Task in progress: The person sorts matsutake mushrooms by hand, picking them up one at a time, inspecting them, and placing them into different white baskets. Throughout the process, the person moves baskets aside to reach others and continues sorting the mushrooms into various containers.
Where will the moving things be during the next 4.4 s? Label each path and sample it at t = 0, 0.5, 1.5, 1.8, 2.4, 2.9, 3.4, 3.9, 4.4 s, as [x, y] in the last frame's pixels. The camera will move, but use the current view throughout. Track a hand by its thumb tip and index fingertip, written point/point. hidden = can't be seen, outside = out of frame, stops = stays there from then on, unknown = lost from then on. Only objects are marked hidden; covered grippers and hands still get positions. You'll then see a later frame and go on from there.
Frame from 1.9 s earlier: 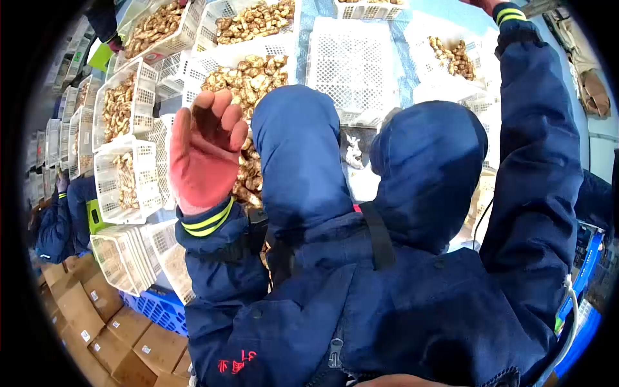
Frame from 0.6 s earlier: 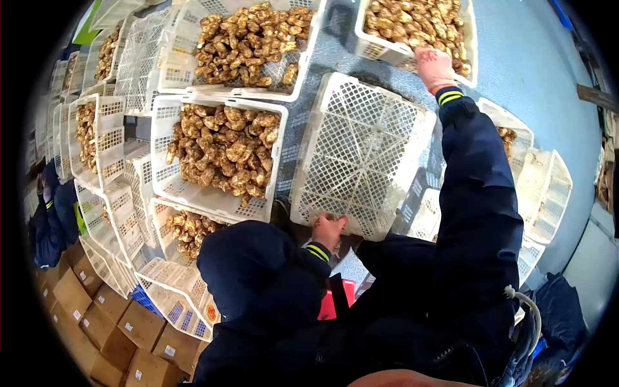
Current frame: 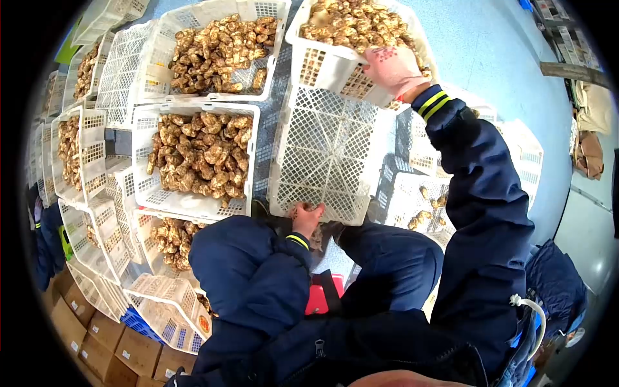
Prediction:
white basket full of matsutake mushrooms: [360, 41] [359, 71] [336, 208] [347, 204] stops
matsutake mushroom: hidden hidden hidden hidden [353, 340] [386, 376] [324, 339] [315, 311] [316, 313]
left hand: [322, 204]/[306, 203] [320, 200]/[306, 196] [313, 291]/[314, 283] [301, 296]/[309, 285] [317, 318]/[324, 304] [323, 351]/[329, 335] [315, 344]/[321, 324] [324, 319]/[328, 305] [325, 315]/[325, 297]
right hand: [370, 63]/[373, 61] [357, 140]/[360, 138] [321, 279]/[324, 269] [310, 241]/[307, 220] [372, 357]/[375, 320] [385, 383]/[407, 369] [340, 352]/[341, 335] [413, 306]/[407, 280] [334, 328]/[327, 301]

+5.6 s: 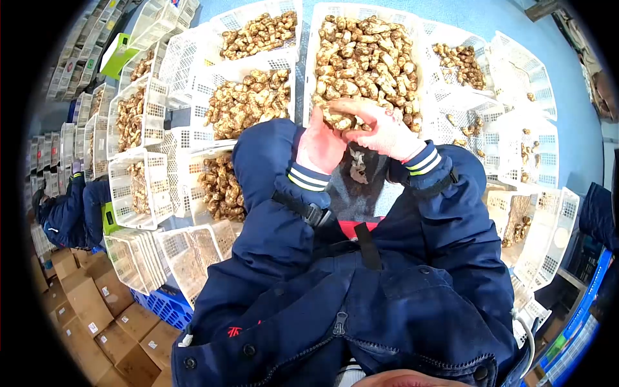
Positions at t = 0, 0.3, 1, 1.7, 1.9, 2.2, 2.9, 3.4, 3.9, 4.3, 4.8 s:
matsutake mushroom: [340, 119] [337, 117] [335, 122] [338, 121] [336, 120] [308, 102] hidden hidden hidden hidden hidden
matsutake mushroom: hidden hidden hidden hidden hidden hidden [382, 79] [375, 76] [357, 88] [342, 98] [347, 100]
left hand: [315, 103]/[339, 96] [312, 104]/[331, 99] [300, 104]/[330, 94] [313, 107]/[327, 92] [316, 107]/[329, 94] [292, 105]/[316, 94] [322, 109]/[343, 106] [326, 111]/[343, 110] [329, 108]/[353, 111] [332, 112]/[344, 110] [338, 110]/[360, 122]
right hand: [355, 130]/[339, 98] [376, 97]/[369, 84] [355, 131]/[349, 109] [363, 114]/[356, 101] [362, 115]/[355, 102] [421, 67]/[417, 59] [380, 80]/[383, 68] [391, 68]/[396, 79] [373, 88]/[363, 79] [354, 97]/[350, 93] [359, 95]/[363, 97]

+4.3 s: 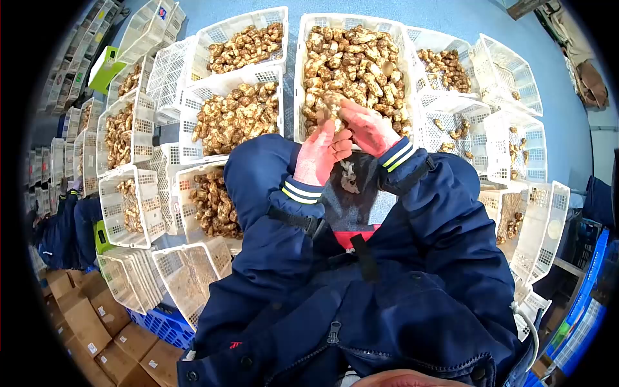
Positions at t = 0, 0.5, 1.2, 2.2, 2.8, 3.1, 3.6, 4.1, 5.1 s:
matsutake mushroom: hidden hidden [373, 80] [376, 67] [365, 87] [359, 92] [329, 129] [325, 131] hidden
left hand: [324, 125]/[336, 123] [330, 123]/[352, 134] [336, 125]/[348, 129] [337, 129]/[348, 129] [335, 129]/[346, 129] [335, 128]/[347, 129] [311, 120]/[328, 111] [313, 120]/[324, 113] [315, 118]/[334, 115]
right hand: [346, 109]/[342, 105] [351, 107]/[354, 109] [372, 82]/[378, 65] [394, 66]/[394, 66] [372, 92]/[366, 71] [364, 103]/[353, 74] [349, 137]/[335, 104] [360, 122]/[352, 109] [387, 60]/[380, 49]

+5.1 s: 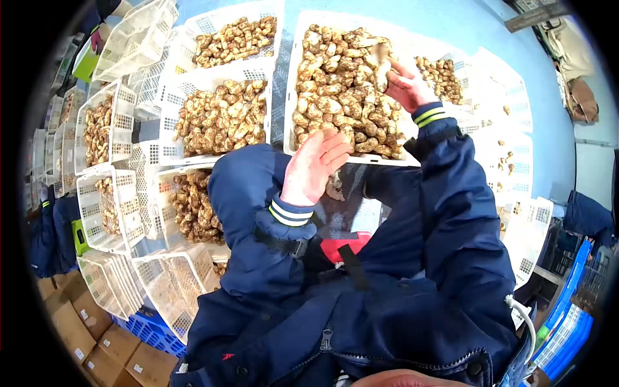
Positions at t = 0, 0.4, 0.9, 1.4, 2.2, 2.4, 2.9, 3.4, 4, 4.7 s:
matsutake mushroom: [382, 75] [384, 102] [350, 171] hidden hidden hidden hidden hidden hidden hidden
matsutake mushroom: hidden hidden hidden [379, 70] [348, 127] [363, 123] hidden hidden hidden hidden
matsutake mushroom: hidden hidden hidden hidden hidden hidden [361, 69] [396, 66] hidden hidden
left hand: [313, 133]/[333, 130] [317, 139]/[334, 133] [334, 146]/[351, 144] [313, 127]/[335, 125] [335, 145]/[344, 142] [333, 142]/[346, 139] [336, 135]/[351, 137] [332, 139]/[349, 139] [332, 138]/[347, 138] [330, 141]/[343, 139]
right hand: [392, 73]/[385, 59] [393, 110]/[380, 81] [396, 80]/[390, 69] [376, 67]/[381, 58] [357, 127]/[345, 103] [366, 106]/[353, 96] [357, 68]/[368, 61] [411, 66]/[399, 50] [427, 107]/[424, 100] [412, 103]/[397, 70]

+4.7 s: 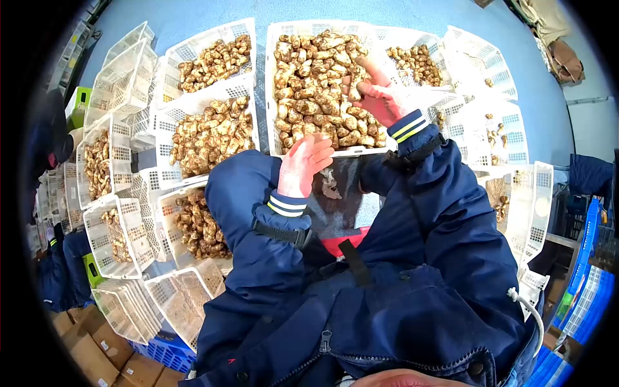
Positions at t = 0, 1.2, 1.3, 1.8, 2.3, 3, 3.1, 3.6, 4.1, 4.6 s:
matsutake mushroom: hidden [342, 103] [342, 97] [365, 66] hidden hidden hidden hidden hidden hidden
matsutake mushroom: hidden hidden hidden hidden hidden [344, 88] [346, 91] [333, 105] [320, 115] [310, 115]
left hand: [306, 136]/[319, 133] [310, 134]/[323, 132] [310, 135]/[323, 133] [308, 137]/[321, 135] [312, 138]/[323, 136] [313, 137]/[324, 135] [310, 138]/[321, 135] [313, 138]/[324, 134] [316, 139]/[324, 129] [313, 139]/[300, 124]
right hand: [373, 85]/[357, 59] [340, 94]/[348, 91] [345, 84]/[346, 83] [377, 66]/[368, 41] [424, 99]/[420, 95] [360, 81]/[362, 85] [361, 84]/[351, 81] [345, 98]/[329, 95] [331, 113]/[313, 101] [328, 117]/[315, 91]

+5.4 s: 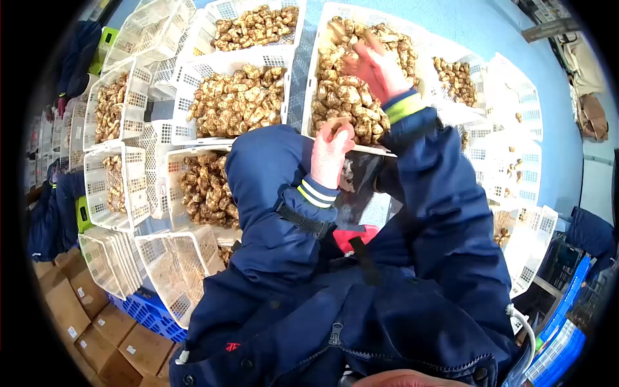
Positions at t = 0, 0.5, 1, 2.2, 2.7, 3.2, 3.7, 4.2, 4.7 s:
matsutake mushroom: hidden [355, 93] [381, 106] [414, 93] hidden hidden hidden hidden hidden
matsutake mushroom: hidden hidden hidden hidden hidden [372, 110] [368, 131] [371, 134] [271, 69]
left hand: [345, 128]/[344, 116] [350, 124]/[354, 119] [358, 130]/[363, 126] [361, 130]/[365, 128] [363, 133]/[367, 131] [363, 133]/[367, 129] [355, 124]/[358, 112] [351, 125]/[355, 120] [342, 125]/[345, 118]
right hand: [363, 51]/[360, 39] [357, 96]/[358, 77] [404, 103]/[407, 107] [432, 86]/[417, 81] [482, 146]/[483, 138] [374, 112]/[373, 103] [396, 136]/[371, 133] [378, 135]/[369, 135] [357, 71]/[355, 62]

